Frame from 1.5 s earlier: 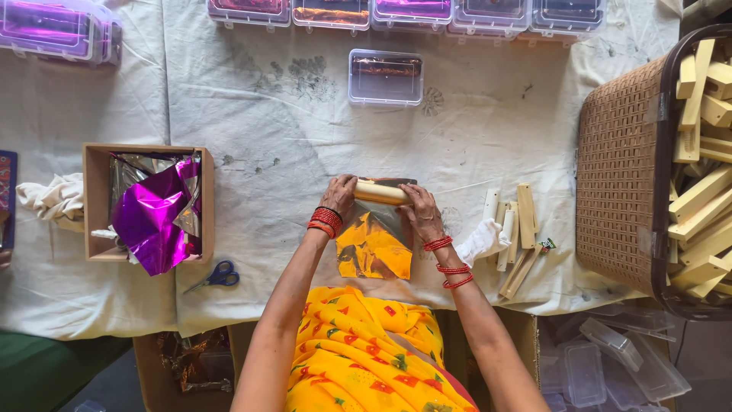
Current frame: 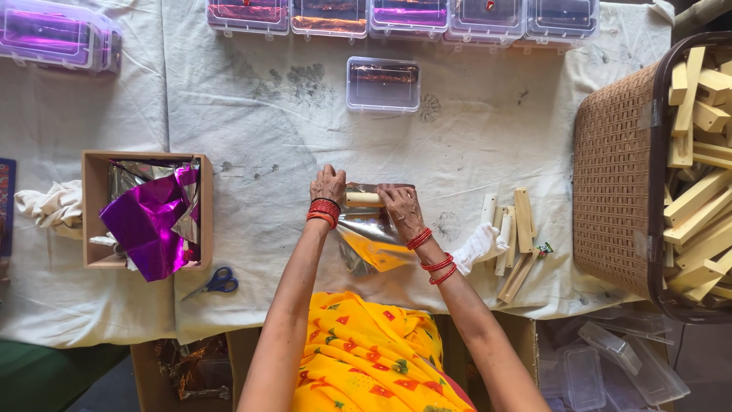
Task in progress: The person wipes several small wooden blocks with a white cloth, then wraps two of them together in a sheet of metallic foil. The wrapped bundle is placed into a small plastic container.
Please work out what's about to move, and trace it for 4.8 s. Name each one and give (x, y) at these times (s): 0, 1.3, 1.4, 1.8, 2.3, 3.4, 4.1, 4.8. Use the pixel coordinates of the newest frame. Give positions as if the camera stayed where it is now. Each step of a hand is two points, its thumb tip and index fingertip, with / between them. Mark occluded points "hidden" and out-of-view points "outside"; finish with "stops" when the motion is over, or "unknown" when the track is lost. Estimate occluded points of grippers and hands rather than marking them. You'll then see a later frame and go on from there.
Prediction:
purple and silver foil sheet: (375, 229) (376, 228) (376, 229) (378, 233) (380, 217) (375, 220) (383, 216) (386, 218)
left hand: (341, 181)/(341, 178) (356, 205)/(350, 187) (359, 218)/(357, 189) (360, 214)/(368, 203) (358, 208)/(363, 203) (362, 214)/(357, 212) (374, 202)/(371, 202) (371, 205)/(370, 198)
right hand: (388, 206)/(378, 187) (395, 216)/(392, 192) (396, 219)/(391, 195) (395, 223)/(387, 198) (397, 217)/(391, 200) (395, 217)/(394, 211) (392, 229)/(385, 216) (405, 242)/(415, 223)

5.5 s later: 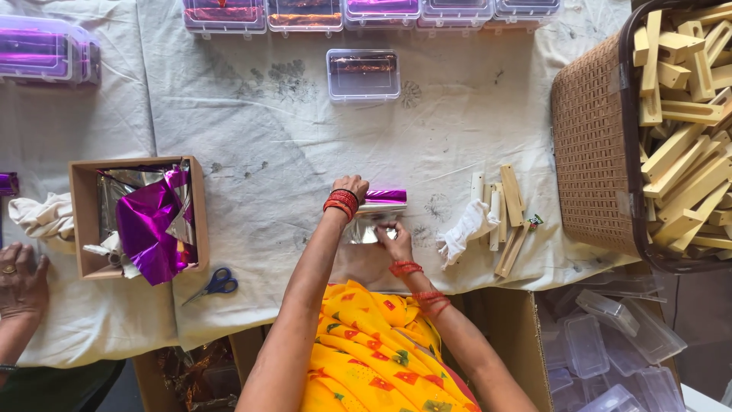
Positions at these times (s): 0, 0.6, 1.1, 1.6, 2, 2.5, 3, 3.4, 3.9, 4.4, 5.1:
left hand: (361, 192)/(359, 191) (361, 197)/(361, 184) (362, 194)/(363, 189) (363, 193)/(366, 187) (363, 193)/(367, 189) (361, 201)/(367, 188) (361, 202)/(363, 198) (358, 203)/(363, 197) (359, 201)/(369, 196) (358, 205)/(367, 198) (364, 206)/(363, 203)
right hand: (378, 228)/(380, 225) (383, 253)/(383, 249) (385, 250)/(385, 246) (391, 252)/(393, 248) (388, 196)/(381, 180) (382, 203)/(379, 196) (385, 212)/(379, 198) (375, 273)/(363, 247) (373, 269)/(364, 245) (384, 214)/(378, 200) (386, 211)/(380, 199)

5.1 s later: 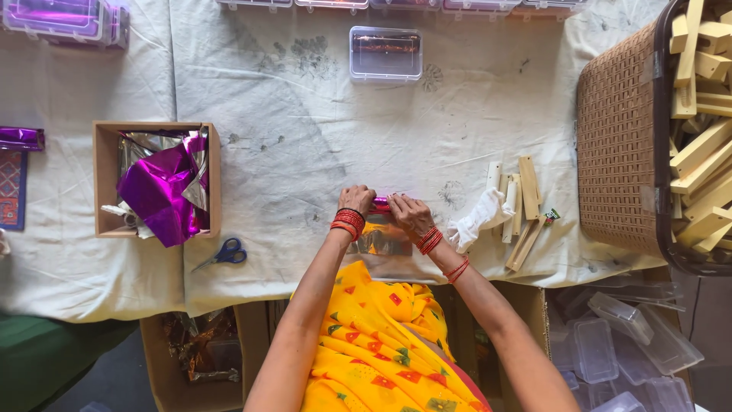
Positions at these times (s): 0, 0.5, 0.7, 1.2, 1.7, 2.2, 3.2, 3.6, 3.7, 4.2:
left hand: (373, 203)/(372, 200) (372, 208)/(371, 202) (372, 214)/(372, 208) (369, 217)/(371, 214) (371, 217)/(369, 203) (363, 212)/(364, 203) (367, 228)/(367, 218) (368, 232)/(369, 214) (368, 232)/(369, 216) (371, 243)/(371, 226)
right hand: (395, 209)/(389, 196) (380, 262)/(370, 235) (382, 271)/(370, 245) (386, 233)/(378, 217) (393, 224)/(386, 209) (389, 210)/(384, 198) (389, 231)/(385, 225) (393, 225)/(390, 211) (392, 227)/(390, 215) (393, 234)/(394, 226)

